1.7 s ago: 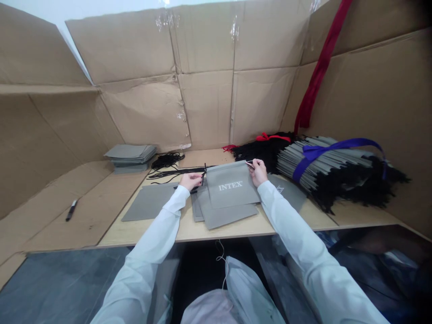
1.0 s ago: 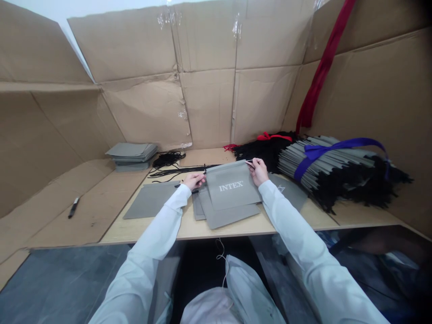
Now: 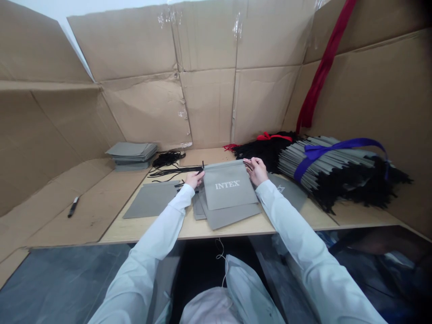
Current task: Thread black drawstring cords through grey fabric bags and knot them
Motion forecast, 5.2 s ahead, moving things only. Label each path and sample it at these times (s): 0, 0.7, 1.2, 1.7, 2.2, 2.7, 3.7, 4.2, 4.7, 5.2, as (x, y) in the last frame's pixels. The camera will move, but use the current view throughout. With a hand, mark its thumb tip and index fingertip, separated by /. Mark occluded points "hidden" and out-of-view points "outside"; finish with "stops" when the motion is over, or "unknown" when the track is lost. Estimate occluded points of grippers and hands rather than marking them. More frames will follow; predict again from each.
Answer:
grey fabric bag with INTEX logo: (229, 184) (232, 184) (233, 185) (216, 182) (201, 178) (199, 177) (220, 189) (220, 188) (214, 188) (216, 188)
thin metal threading rod: (246, 161) (248, 159) (248, 159) (251, 155) (258, 154) (258, 159) (236, 166) stops
black drawstring cord: (203, 168) (204, 169) (204, 169) (194, 168) (176, 165) (172, 165) (192, 175) stops
right hand: (253, 157)/(254, 160) (255, 155)/(256, 158) (257, 154)/(258, 157) (272, 151)/(272, 155) (283, 150)/(284, 155) (269, 157)/(271, 160) (237, 170)/(239, 166) stops

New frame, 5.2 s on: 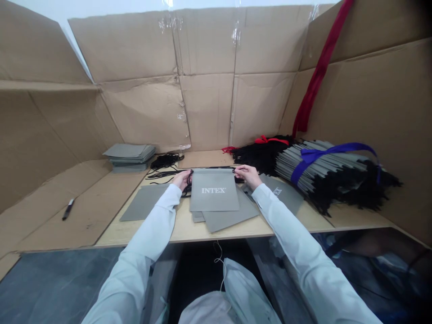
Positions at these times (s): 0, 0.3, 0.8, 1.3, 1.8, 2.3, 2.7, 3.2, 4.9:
grey fabric bag with INTEX logo: (214, 190) (213, 191) (212, 192) (216, 194) (215, 195) (216, 195) (216, 195) (216, 192) (227, 206)
black drawstring cord: (190, 175) (189, 177) (188, 179) (188, 183) (187, 183) (188, 181) (188, 182) (188, 182) (189, 194)
left hand: (190, 172)/(191, 171) (191, 174)/(191, 172) (192, 176)/(192, 174) (184, 185)/(185, 182) (183, 185)/(182, 182) (187, 183)/(185, 181) (181, 181)/(180, 178) (178, 179)/(178, 176) (179, 176)/(178, 176)
right hand: (235, 171)/(237, 169) (238, 170)/(239, 168) (238, 173)/(238, 172) (240, 173)/(239, 173) (240, 173)/(239, 174) (242, 172)/(240, 171) (242, 172)/(240, 172) stops

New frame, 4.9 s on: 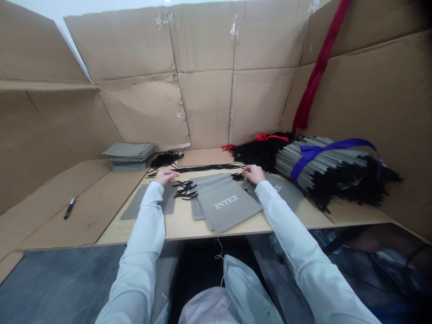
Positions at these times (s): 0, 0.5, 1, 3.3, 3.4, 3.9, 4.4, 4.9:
plain grey fabric bag: (138, 202) (138, 202) (160, 194) (208, 190) stops
thin metal threading rod: hidden hidden hidden (235, 136) (231, 143) (224, 164) (233, 164) (232, 164)
black drawstring cord: hidden hidden hidden (210, 157) (210, 168) (207, 180) stops
left hand: (179, 175)/(178, 175) (165, 187)/(166, 181) (160, 179)/(159, 177) (200, 142)/(200, 136) (207, 151)/(206, 143) (203, 165)/(203, 161) stops
right hand: (245, 172)/(243, 172) (216, 188)/(213, 179) (217, 171)/(216, 169) (240, 146)/(237, 142) (237, 149)/(234, 147) (226, 165)/(226, 166) stops

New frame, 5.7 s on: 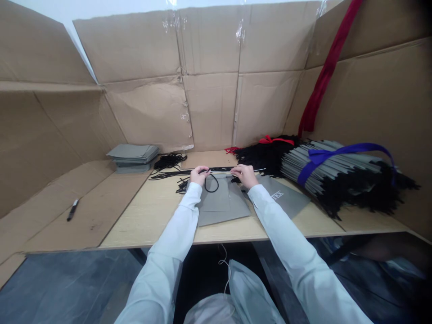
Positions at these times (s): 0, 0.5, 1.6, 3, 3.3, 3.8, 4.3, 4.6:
thin metal threading rod: (236, 171) (237, 170) (240, 170) (244, 172) (249, 176) (254, 175) stops
black drawstring cord: (212, 183) (213, 183) (227, 180) (230, 179) (228, 180) (228, 175) (227, 172) (226, 171)
left hand: (211, 173)/(208, 170) (212, 178)/(210, 169) (222, 178)/(220, 168) (216, 176)/(215, 176) (213, 174)/(213, 173) (213, 175)/(217, 173) (213, 172)/(215, 167) (214, 172)/(215, 170)
right hand: (231, 172)/(231, 173) (232, 172)/(231, 173) (230, 172)/(231, 176) (230, 176)/(229, 175) (226, 179)/(226, 178) (228, 175)/(227, 175) stops

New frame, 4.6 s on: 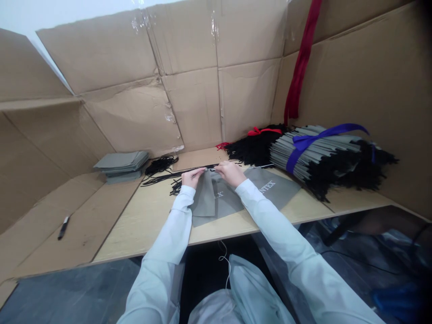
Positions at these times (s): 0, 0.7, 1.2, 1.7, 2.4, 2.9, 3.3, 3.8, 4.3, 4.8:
thin metal threading rod: (245, 167) (245, 168) (248, 168) (247, 165) (246, 166) (244, 165) (236, 165) (239, 160) (237, 159) (220, 170)
black drawstring cord: (215, 169) (215, 170) (222, 178) (239, 176) (238, 177) (236, 177) (215, 179) (217, 178) (216, 176) (213, 174)
left hand: (202, 171)/(204, 169) (204, 173)/(205, 169) (206, 176)/(208, 174) (213, 182)/(212, 179) (212, 181)/(211, 179) (211, 183)/(209, 181) (207, 179)/(205, 176) (205, 176)/(203, 174) stops
right hand: (216, 172)/(215, 171) (217, 172)/(217, 172) (220, 175)/(220, 176) (221, 178)/(221, 179) (220, 179)/(218, 180) (214, 182)/(214, 182) (218, 175)/(215, 170) (247, 153)/(248, 153) (243, 154)/(245, 155) (219, 171)/(220, 171)

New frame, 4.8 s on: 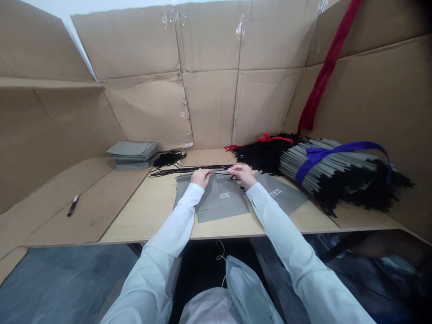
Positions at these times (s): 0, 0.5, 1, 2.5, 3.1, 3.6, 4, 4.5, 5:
plain grey fabric bag: (210, 191) (215, 193) (219, 194) (224, 188) (231, 184) (233, 197) (235, 185) (233, 181) (231, 179)
black drawstring cord: (221, 174) hidden hidden (198, 172) (204, 167) (205, 187) (213, 162) (210, 157) (210, 156)
left hand: (211, 174)/(213, 173) (213, 173)/(216, 171) (216, 175)/(220, 173) (198, 171)/(197, 171) (201, 168)/(201, 169) (206, 186)/(205, 187) (198, 170)/(200, 169) (160, 177)/(158, 174) (155, 179)/(154, 180)
right hand: (228, 171)/(229, 172) (233, 166)/(233, 165) (227, 171)/(226, 169) (236, 166)/(236, 163) (244, 163)/(244, 161) (238, 170)/(237, 168) (243, 164)/(242, 163) (247, 161)/(246, 160) (247, 160)/(247, 159)

